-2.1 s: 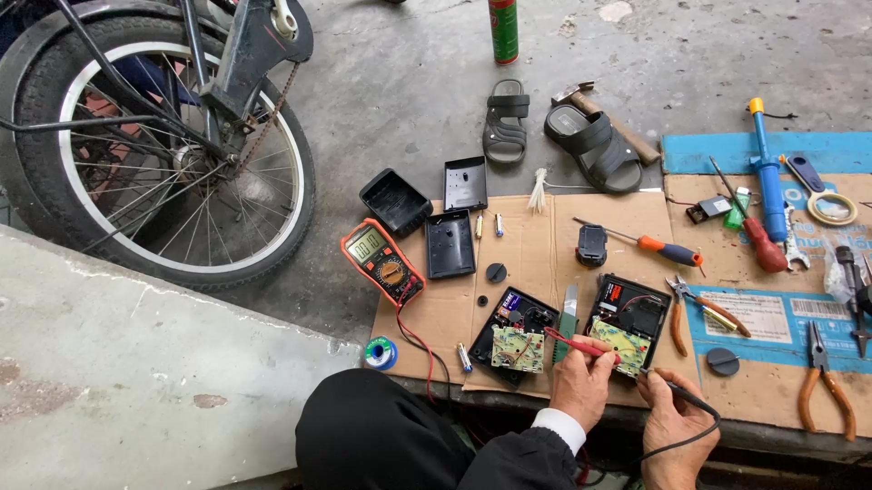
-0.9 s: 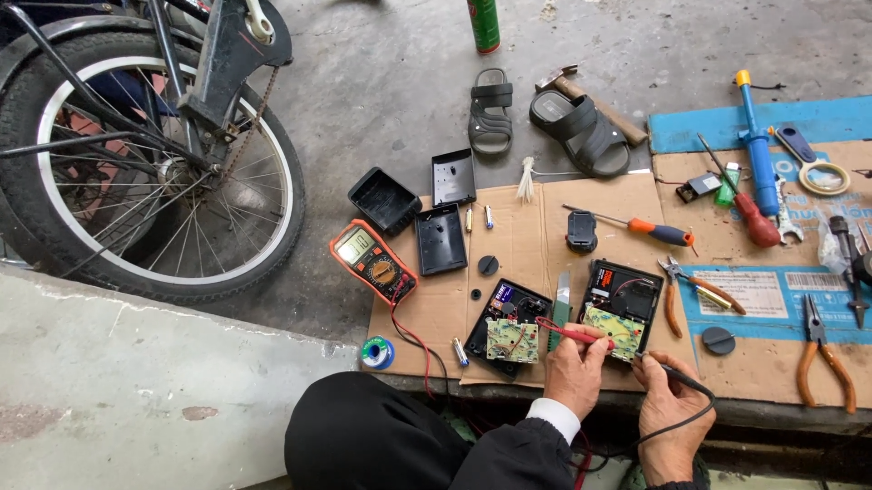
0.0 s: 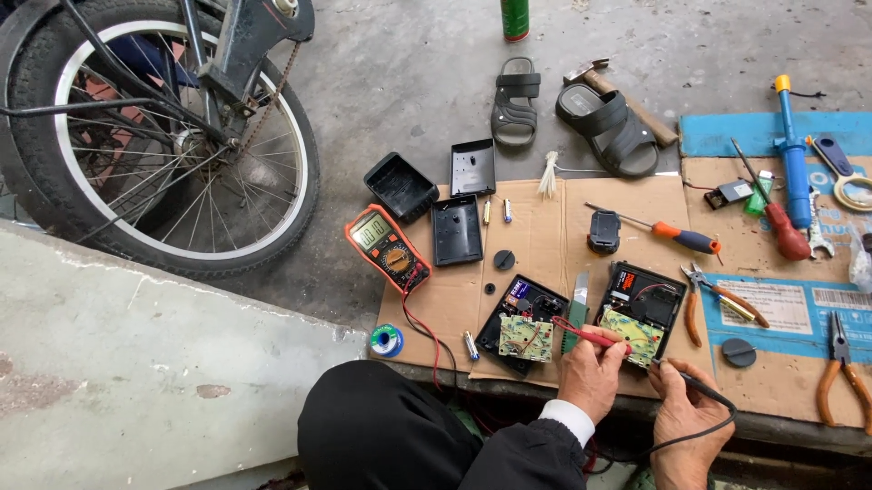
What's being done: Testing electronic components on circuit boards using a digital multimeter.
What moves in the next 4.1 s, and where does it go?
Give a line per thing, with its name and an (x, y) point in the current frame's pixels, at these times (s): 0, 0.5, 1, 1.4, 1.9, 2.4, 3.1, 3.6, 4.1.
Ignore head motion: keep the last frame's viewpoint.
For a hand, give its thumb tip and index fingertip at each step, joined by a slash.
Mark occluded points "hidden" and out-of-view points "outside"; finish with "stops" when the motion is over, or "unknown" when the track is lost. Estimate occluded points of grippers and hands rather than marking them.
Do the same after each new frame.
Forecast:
red multimeter test probe: (594, 336) (594, 337) (595, 336) (595, 337) (594, 337) (596, 338) (563, 347) (493, 355) (492, 351)
black multimeter test probe: (692, 381) (691, 382) (692, 381) (692, 380) (691, 381) (693, 382) (697, 376) (596, 366) (584, 362)
left hand: (623, 343)/(617, 342) (622, 344)/(617, 342) (622, 344)/(618, 342) (624, 344)/(618, 343) (623, 344)/(617, 343) (624, 345)/(618, 343) (588, 345)/(592, 345) (514, 349)/(512, 347) (514, 345)/(514, 344)
right hand: (667, 360)/(666, 362) (667, 361)/(666, 363) (668, 361)/(667, 363) (669, 361)/(666, 362) (668, 361)/(667, 362) (669, 361)/(668, 362) (675, 359)/(673, 357) (573, 356)/(571, 353) (559, 352)/(556, 349)

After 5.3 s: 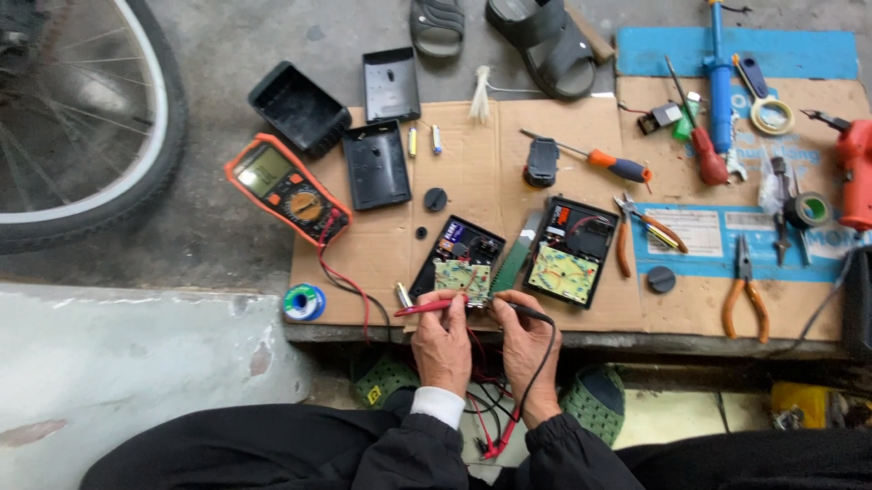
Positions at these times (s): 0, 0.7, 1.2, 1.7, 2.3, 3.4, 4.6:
red multimeter test probe: (432, 305) (428, 302) (420, 299) (425, 301) (423, 304) (330, 222) (326, 205)
black multimeter test probe: (523, 309) (512, 306) (511, 302) (516, 306) (521, 305) (459, 335) (469, 332)
left hand: (457, 297)/(454, 299) (451, 294)/(450, 296) (446, 291)/(444, 293) (447, 295)/(445, 295) (446, 297)/(446, 295) (296, 205)/(313, 213) (298, 201)/(307, 211)
right hand: (500, 302)/(495, 299) (491, 300)/(487, 298) (488, 295)/(484, 293) (492, 297)/(488, 297) (498, 296)/(493, 294) (423, 334)/(418, 335) (435, 333)/(435, 332)

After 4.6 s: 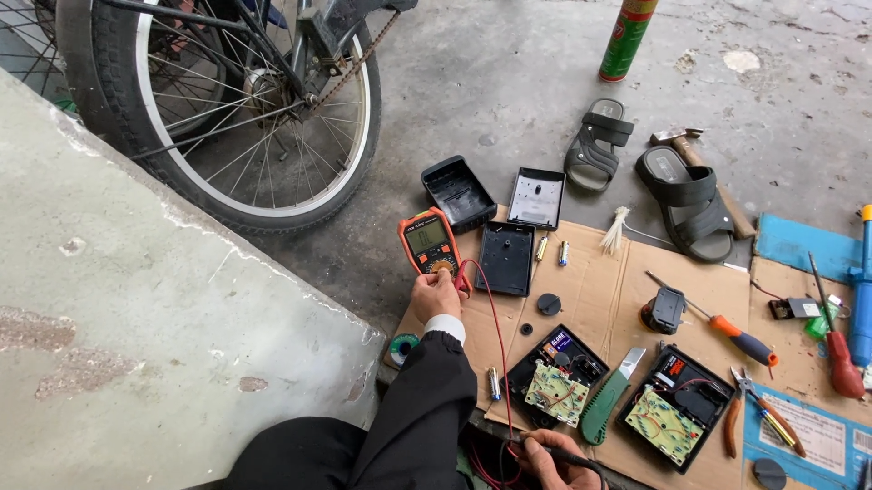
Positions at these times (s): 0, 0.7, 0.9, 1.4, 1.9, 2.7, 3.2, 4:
red multimeter test probe: (462, 282) (461, 283) (461, 284) (474, 339) (520, 389) (532, 396) (538, 401) (536, 403)
black multimeter test probe: (560, 453) (572, 460) (573, 460) (655, 471) (653, 466) (626, 453) stops
left hand: (442, 270)/(444, 280) (441, 272)/(446, 282) (442, 271)/(446, 285) (465, 319)/(467, 320) (526, 381)/(532, 382) (557, 405)/(555, 403) (567, 405)/(560, 399) (566, 406)/(558, 401)
right hand: (525, 438)/(524, 438) (538, 445)/(535, 442) (538, 445)/(537, 443) (629, 444)/(617, 439) (624, 446)/(621, 439) (601, 436)/(599, 432) (596, 432)/(598, 427) (595, 431)/(598, 426)

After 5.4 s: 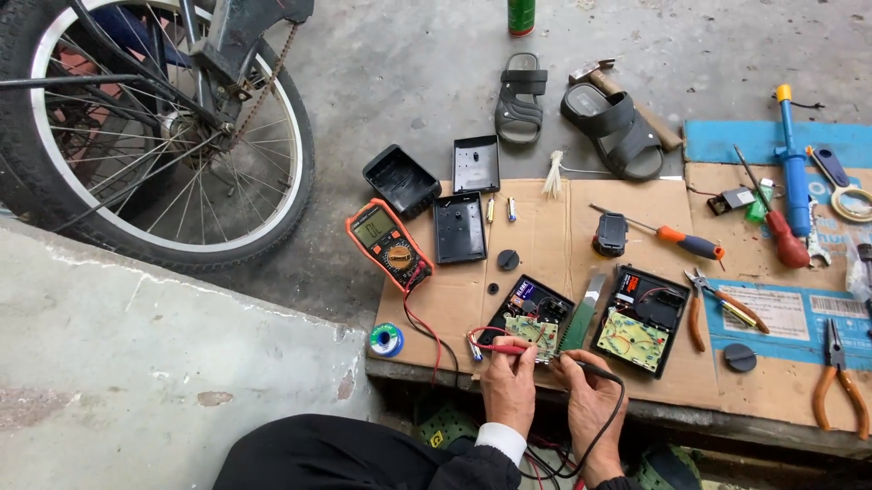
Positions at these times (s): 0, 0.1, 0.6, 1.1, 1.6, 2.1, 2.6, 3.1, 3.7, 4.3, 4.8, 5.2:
red multimeter test probe: (508, 348) (508, 349) (509, 348) (506, 346) (507, 345) (507, 347) (496, 343) (417, 279) (420, 261) (413, 260) stops
left hand: (533, 347)/(528, 350) (532, 348)/(528, 350) (533, 347)/(529, 349) (533, 344)/(528, 347) (534, 345)/(529, 346) (534, 346)/(527, 346) (519, 340)/(517, 341) (404, 281)/(416, 291) (392, 254)/(407, 265) stops

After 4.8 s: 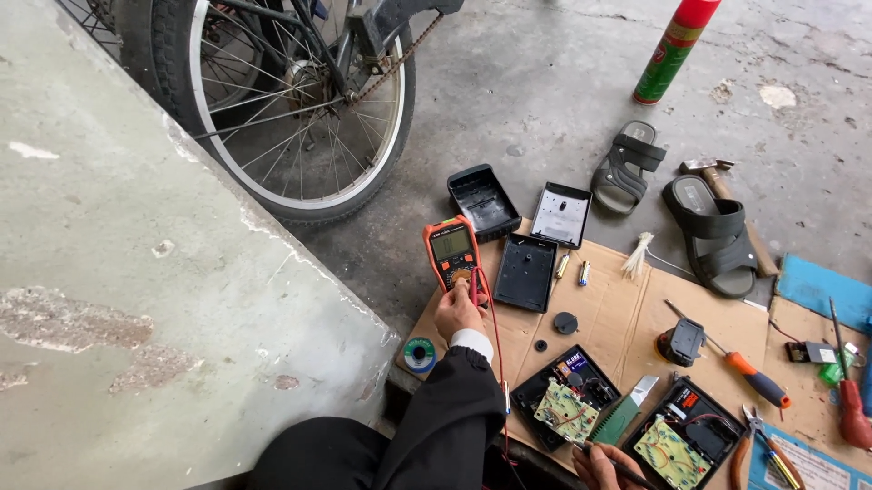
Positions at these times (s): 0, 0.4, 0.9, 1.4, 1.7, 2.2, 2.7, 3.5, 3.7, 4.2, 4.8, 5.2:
red multimeter test probe: (474, 287) (474, 285) (480, 317) (544, 404) (547, 403) (551, 413) (554, 416) (555, 415) (554, 416) (553, 415) (543, 410) (507, 420)
black multimeter test probe: (625, 471) (626, 474) (635, 473) (640, 477) (638, 477) (633, 474) (635, 474) (636, 474) (636, 474) (635, 472) (645, 469) (538, 431)
left hand: (458, 280)/(474, 287) (460, 282)/(474, 287) (467, 299)/(473, 307) (547, 402)/(540, 402) (569, 419)/(560, 408) (579, 427)/(570, 420) (580, 428)/(574, 423) (582, 426)/(575, 422) (580, 426)/(573, 422) (579, 427)/(571, 425) (565, 415)/(565, 416) (518, 411)/(531, 402)
right hand: (593, 446)/(594, 447) (593, 448)/(594, 449) (611, 452)/(610, 449) (615, 457)/(611, 453) (614, 458)/(612, 455) (605, 452)/(609, 447) (608, 451)/(611, 447) (612, 451)/(614, 447) (609, 450)/(612, 447) (612, 450)/(607, 449) (618, 443)/(610, 437) (536, 427)/(514, 389)

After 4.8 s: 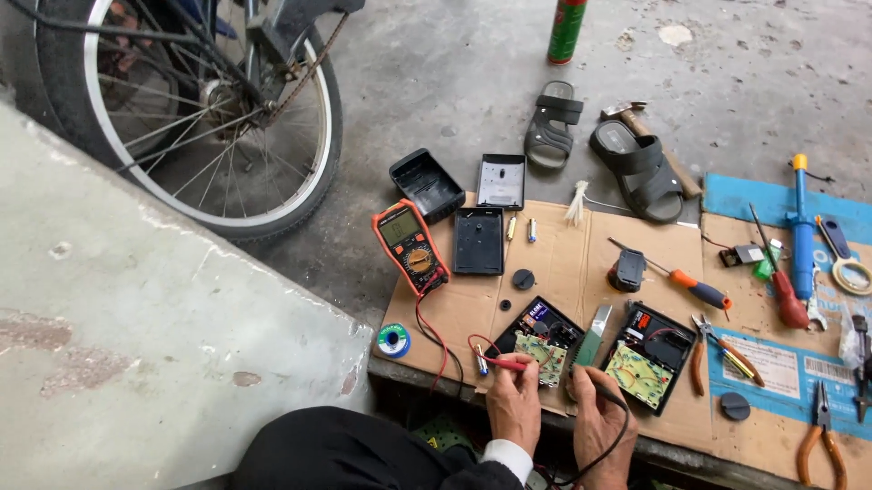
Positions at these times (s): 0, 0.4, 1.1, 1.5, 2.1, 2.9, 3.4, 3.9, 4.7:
red multimeter test probe: (508, 363) (477, 381) (476, 395) (470, 395) (473, 400) (568, 409) (506, 392) (504, 387) (511, 365)
black multimeter test probe: (602, 391) (503, 382) (495, 393) (485, 392) (480, 395) (586, 426) (554, 416) (580, 431) (605, 398)
left hand: (528, 363)/(529, 364) (484, 369)/(498, 359) (523, 425)/(507, 383) (484, 391)/(501, 388) (485, 391)/(502, 395) (576, 414)/(579, 414) (531, 392)/(529, 409) (531, 398)/(529, 411) (549, 369)/(543, 362)
right hand: (575, 375)/(569, 371) (497, 377)/(471, 347) (417, 266)/(413, 251) (417, 260)/(420, 258) (421, 258)/(434, 266) (579, 400)/(563, 400) (580, 433)/(570, 426) (555, 426)/(545, 408) (572, 384)/(578, 378)

